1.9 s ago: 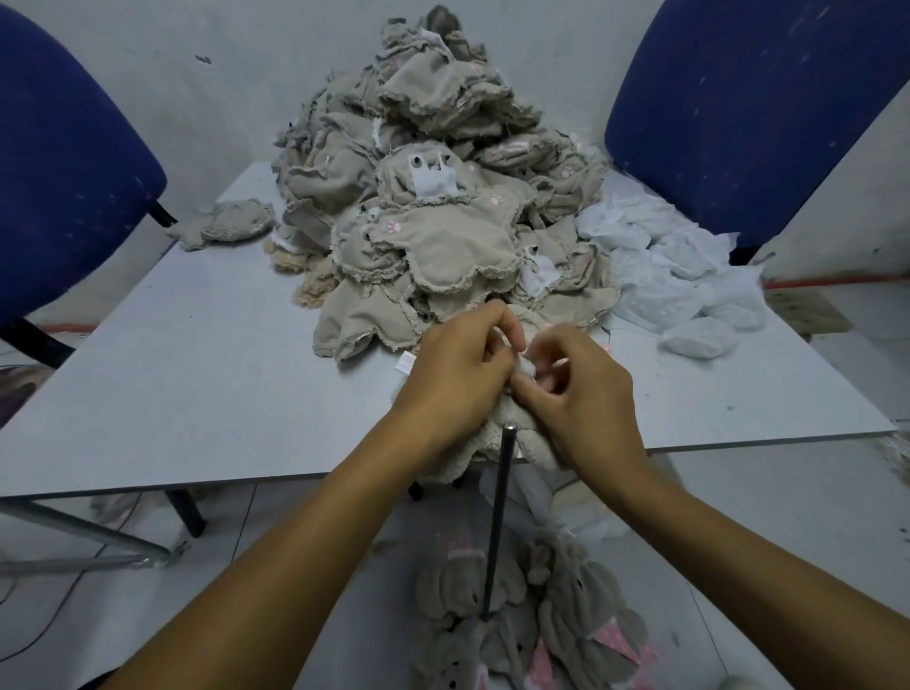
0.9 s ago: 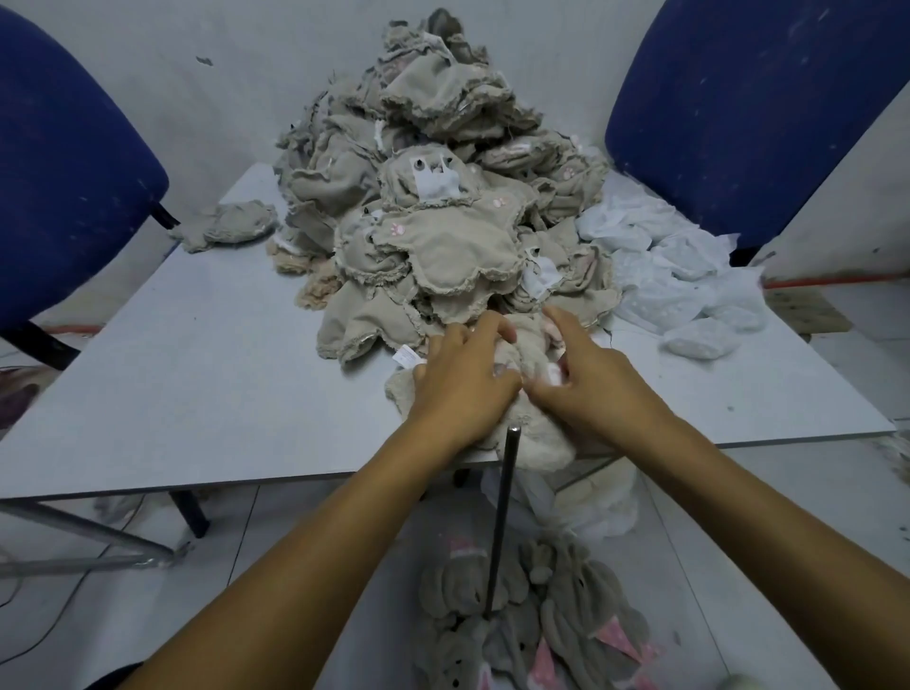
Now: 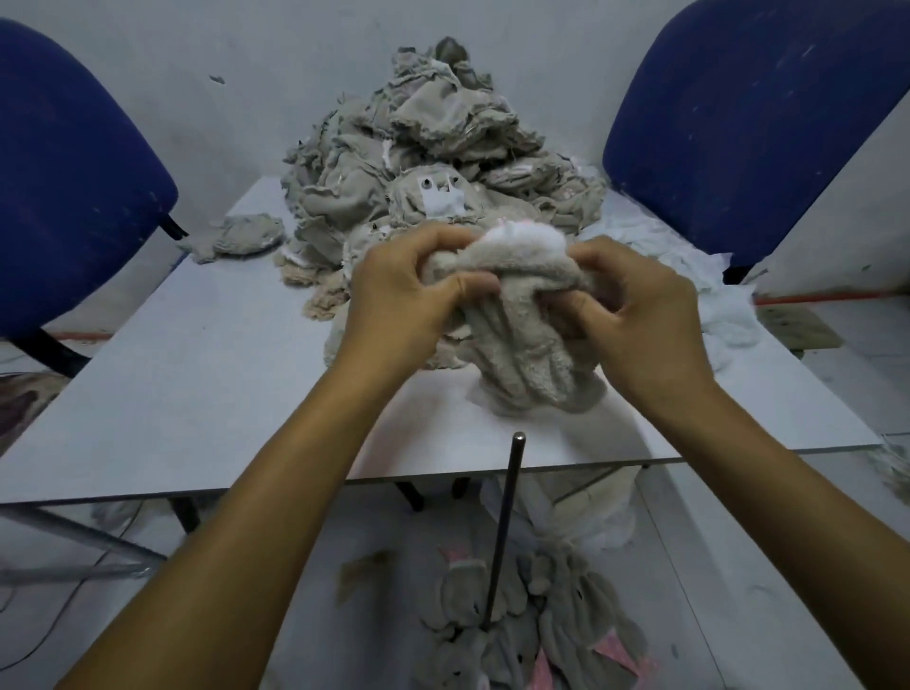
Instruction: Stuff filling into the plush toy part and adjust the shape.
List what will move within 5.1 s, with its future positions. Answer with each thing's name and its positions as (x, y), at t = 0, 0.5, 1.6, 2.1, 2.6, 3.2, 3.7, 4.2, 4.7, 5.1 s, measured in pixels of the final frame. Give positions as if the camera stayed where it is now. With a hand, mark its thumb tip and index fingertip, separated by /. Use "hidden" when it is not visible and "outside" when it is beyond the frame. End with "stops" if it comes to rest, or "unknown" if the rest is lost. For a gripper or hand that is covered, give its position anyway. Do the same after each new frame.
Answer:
grey plush toy skin with pink hat: hidden hidden (506, 349) (489, 359) (486, 395) (504, 402) (530, 399) (523, 383) (531, 441) (526, 496)
left hand: (494, 281)/(488, 242) (469, 261)/(463, 242) (490, 387)/(505, 307) (493, 320)/(476, 281) (475, 329)/(474, 289) (525, 358)/(510, 379) (519, 362)/(508, 375) (507, 397)/(491, 377) (510, 504)/(510, 462) (505, 518)/(495, 495)
right hand: (544, 291)/(543, 267) (548, 282)/(552, 277) (536, 338)/(519, 335) (541, 317)/(524, 299) (520, 382)/(512, 367) (507, 380)/(521, 405) (533, 379)/(499, 394) (523, 386)/(534, 380) (533, 474)/(543, 452) (540, 511)/(548, 503)

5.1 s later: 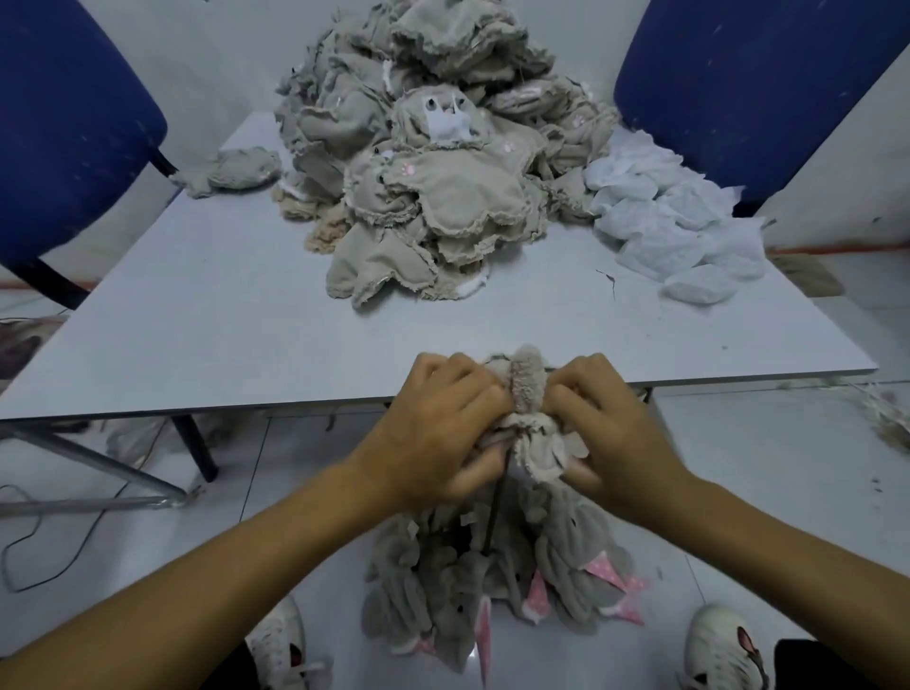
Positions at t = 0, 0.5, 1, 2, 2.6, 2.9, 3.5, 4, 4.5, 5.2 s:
grey plush toy skin with pink hat: (529, 410) (520, 290) (560, 315) (522, 287) (541, 331) (526, 389) (519, 395) (511, 396) (523, 314) (526, 293)
left hand: (508, 428)/(500, 406) (528, 307)/(506, 290) (570, 312)/(562, 305) (506, 288)/(502, 271) (494, 348)/(495, 351) (483, 413)/(484, 416) (491, 455)/(489, 451) (500, 456)/(497, 448) (507, 365)/(493, 359) (529, 251)/(516, 259)
right hand: (542, 426)/(550, 416) (520, 290)/(528, 314) (557, 300)/(588, 308) (529, 278)/(542, 296) (548, 362)/(560, 355) (537, 416)/(560, 423) (521, 444)/(527, 444) (515, 440)/(512, 419) (512, 362)/(525, 370) (537, 281)/(550, 294)

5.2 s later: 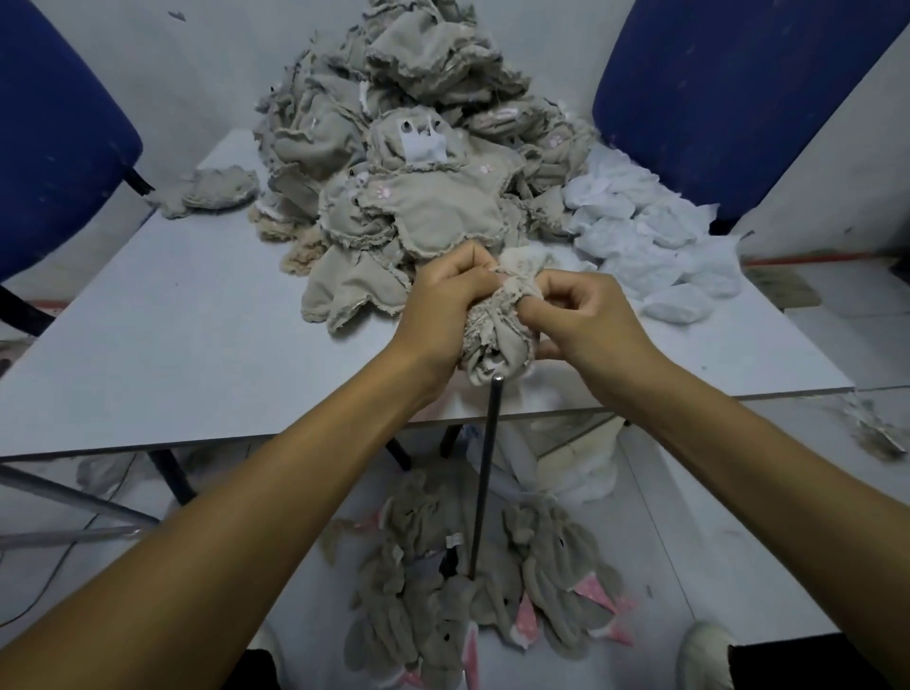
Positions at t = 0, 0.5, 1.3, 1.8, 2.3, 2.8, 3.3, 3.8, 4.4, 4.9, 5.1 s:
grey plush toy skin with pink hat: (502, 320) (517, 340) (503, 332) (484, 337) (493, 323) (488, 334) (478, 323) (478, 331) (489, 321) (478, 335) (480, 332)
left hand: (503, 278)/(490, 286) (513, 343)/(505, 315) (491, 346)/(486, 329) (470, 325)/(460, 322) (492, 341)/(472, 336) (483, 328)/(470, 321) (475, 320)/(457, 314) (478, 328)/(460, 315) (487, 369)/(472, 320) (478, 324)/(467, 327) (485, 320)/(463, 325)
right hand: (513, 308)/(526, 321) (509, 309)/(518, 324) (503, 318)/(510, 333) (471, 366)/(496, 343) (494, 327)/(508, 343) (489, 336)/(502, 345) (490, 362)/(481, 338) (489, 343)/(486, 346) (492, 359)/(499, 352) (486, 344)/(492, 349) (487, 336)/(505, 351)

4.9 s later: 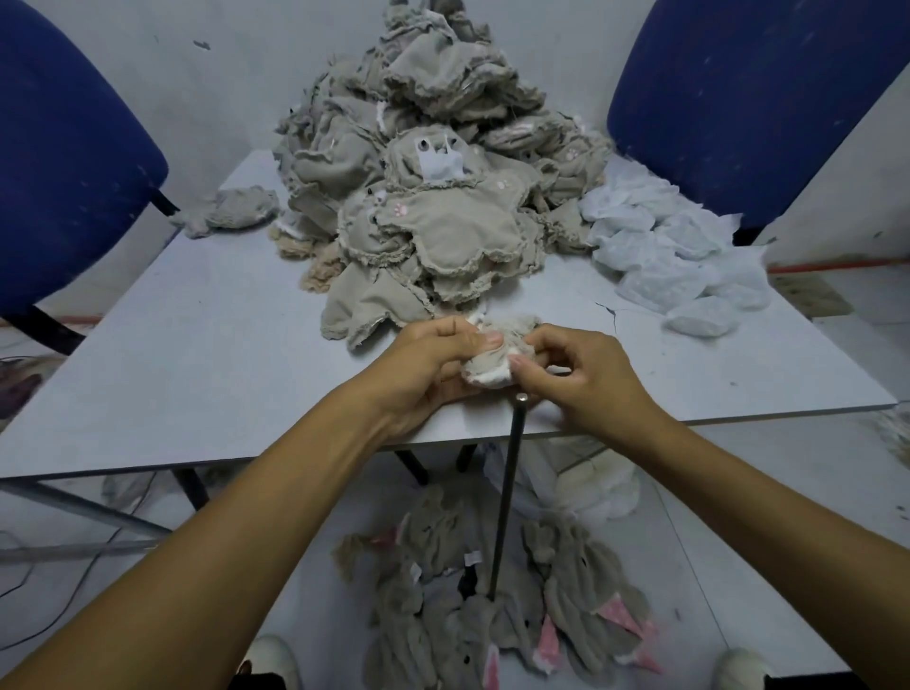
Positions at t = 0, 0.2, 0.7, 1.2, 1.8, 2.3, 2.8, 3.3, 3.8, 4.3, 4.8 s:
grey plush toy skin with pink hat: (498, 353) (500, 349) (495, 340) (501, 339) (501, 334) (499, 331) (501, 328) (497, 336) (480, 351) (491, 344) (480, 338)
left hand: (498, 342)/(487, 345) (505, 338)/(482, 342) (510, 359)/(482, 350) (488, 334)/(476, 344) (494, 340)/(483, 358) (488, 361)/(475, 344) (505, 361)/(487, 330) (523, 371)/(521, 341) (499, 379)/(504, 352) (470, 370)/(494, 327) (495, 314)/(504, 300)
right hand: (506, 362)/(512, 367) (506, 353)/(525, 369) (512, 343)/(515, 361) (493, 351)/(516, 365) (505, 333)/(515, 362) (493, 357)/(505, 360) (511, 343)/(522, 363) (514, 308)/(518, 331) (507, 333)/(508, 328) (522, 306)/(500, 318) (501, 325)/(501, 310)

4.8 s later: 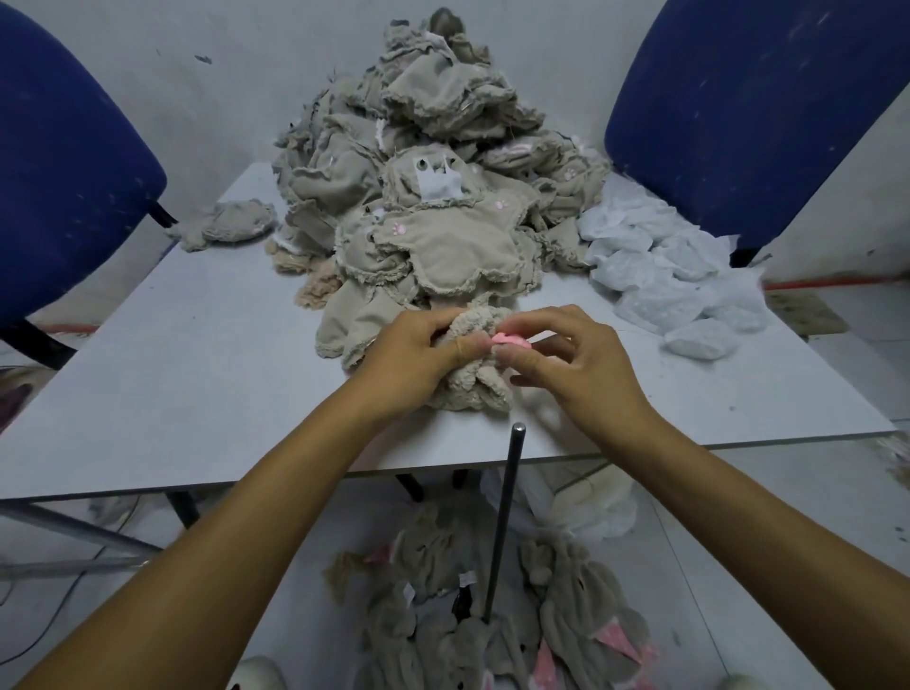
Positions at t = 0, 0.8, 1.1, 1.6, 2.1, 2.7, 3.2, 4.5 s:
grey plush toy skin with pink hat: (476, 361) (464, 346) (464, 338) (503, 370) (495, 368) (504, 343) (502, 423) (522, 453)
left hand: (492, 337)/(502, 323) (470, 297)/(506, 307) (462, 295)/(482, 306) (495, 337)/(511, 326) (475, 303)/(470, 299) (505, 361)/(492, 360) (496, 472)/(470, 459) (501, 465)/(491, 456)
right hand: (498, 348)/(498, 333) (501, 334)/(496, 311) (551, 294)/(564, 282) (498, 328)/(528, 276) (501, 327)/(529, 290) (521, 347)/(518, 345) (506, 457)/(499, 453) (525, 465)/(541, 469)

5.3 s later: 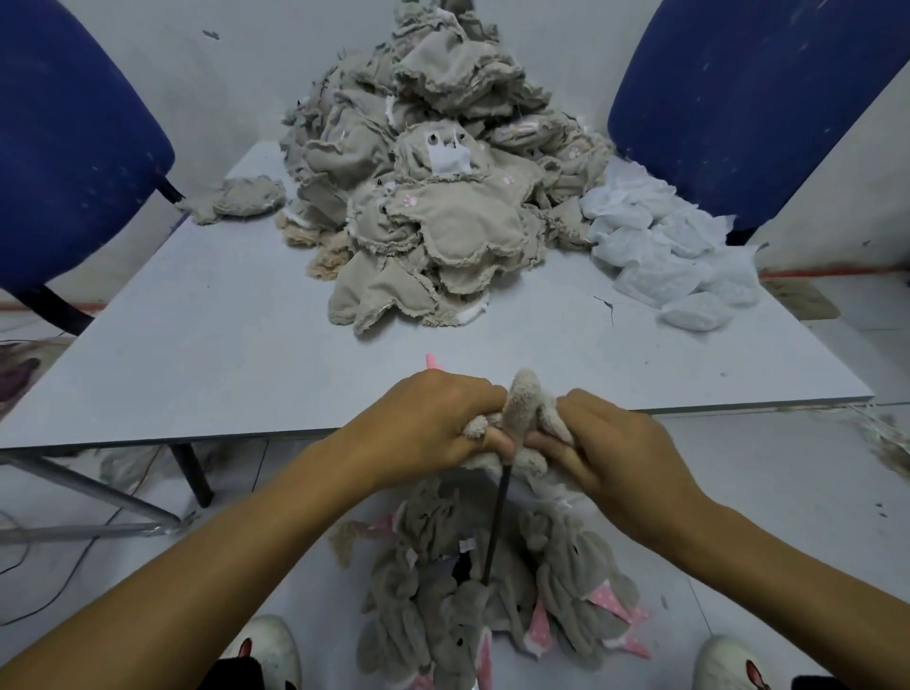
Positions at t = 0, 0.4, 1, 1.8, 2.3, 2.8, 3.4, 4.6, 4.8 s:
grey plush toy skin with pink hat: (520, 420) (509, 427) (515, 417) (524, 415) (519, 422) (508, 392) (505, 404) (502, 280) (496, 332)
left hand: (500, 435)/(481, 429) (500, 470)/(484, 451) (529, 428)/(505, 406) (512, 434)/(514, 400) (482, 449)/(479, 429) (500, 400)/(498, 366) (509, 396)/(480, 391) (463, 255)/(468, 244) (436, 314)/(458, 265)
right hand: (530, 432)/(550, 434) (507, 400)/(509, 374) (531, 407)/(540, 343) (548, 421)/(553, 324) (517, 437)/(525, 357) (548, 399)/(556, 333) (530, 413)/(546, 379) (554, 243)/(563, 202) (540, 320)/(534, 281)

